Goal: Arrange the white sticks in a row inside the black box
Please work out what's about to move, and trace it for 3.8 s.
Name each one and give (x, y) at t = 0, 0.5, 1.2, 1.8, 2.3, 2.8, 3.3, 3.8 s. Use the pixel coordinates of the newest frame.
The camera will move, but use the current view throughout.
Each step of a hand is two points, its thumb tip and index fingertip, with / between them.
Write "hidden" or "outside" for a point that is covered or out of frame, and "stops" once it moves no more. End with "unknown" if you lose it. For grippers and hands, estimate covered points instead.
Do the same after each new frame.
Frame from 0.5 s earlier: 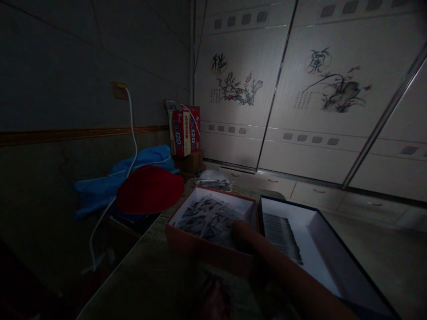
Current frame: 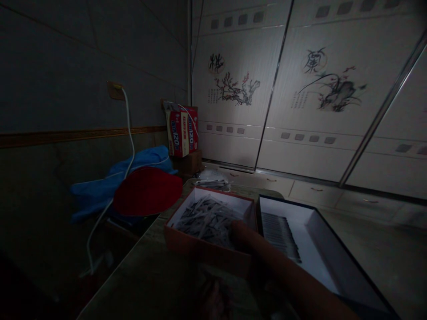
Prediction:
right hand: (228, 234)/(228, 228) (245, 271)/(245, 276) (244, 299)/(244, 298) (245, 299)/(243, 296) (250, 296)/(242, 305) (248, 298)/(239, 300) stops

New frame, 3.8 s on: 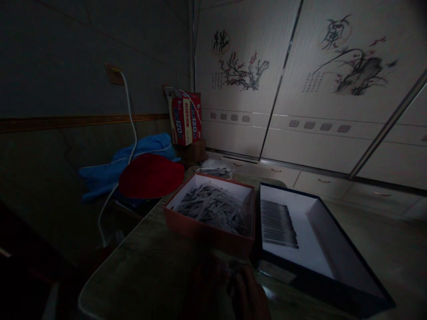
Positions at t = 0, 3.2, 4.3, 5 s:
right hand: (239, 274)/(230, 276) (235, 207)/(232, 206) (253, 255)/(248, 252) (255, 280)/(249, 268)

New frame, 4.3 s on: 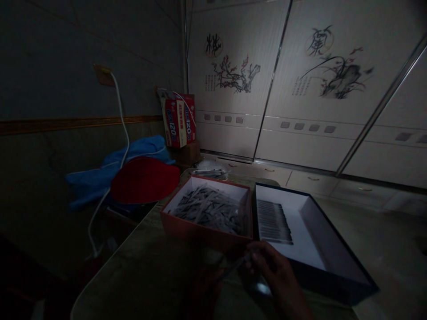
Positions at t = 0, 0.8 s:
left hand: (220, 287)/(221, 271) (212, 280)/(221, 271)
right hand: (253, 254)/(248, 251) (255, 278)/(248, 267)

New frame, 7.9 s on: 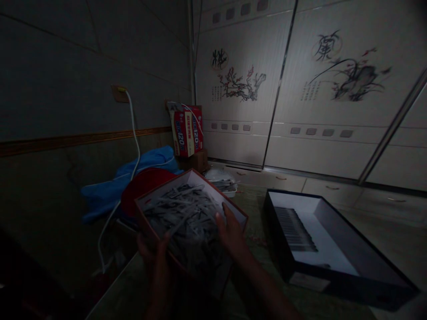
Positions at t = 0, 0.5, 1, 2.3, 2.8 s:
orange cardboard box: (189, 228) (198, 214) (199, 208) (223, 202) (229, 204)
pile of white wrapped sticks: (187, 223) (199, 213) (210, 214) (248, 220) (261, 233)
right hand: (217, 214)/(223, 205) (222, 204)/(226, 201) (229, 203)/(230, 201) unknown

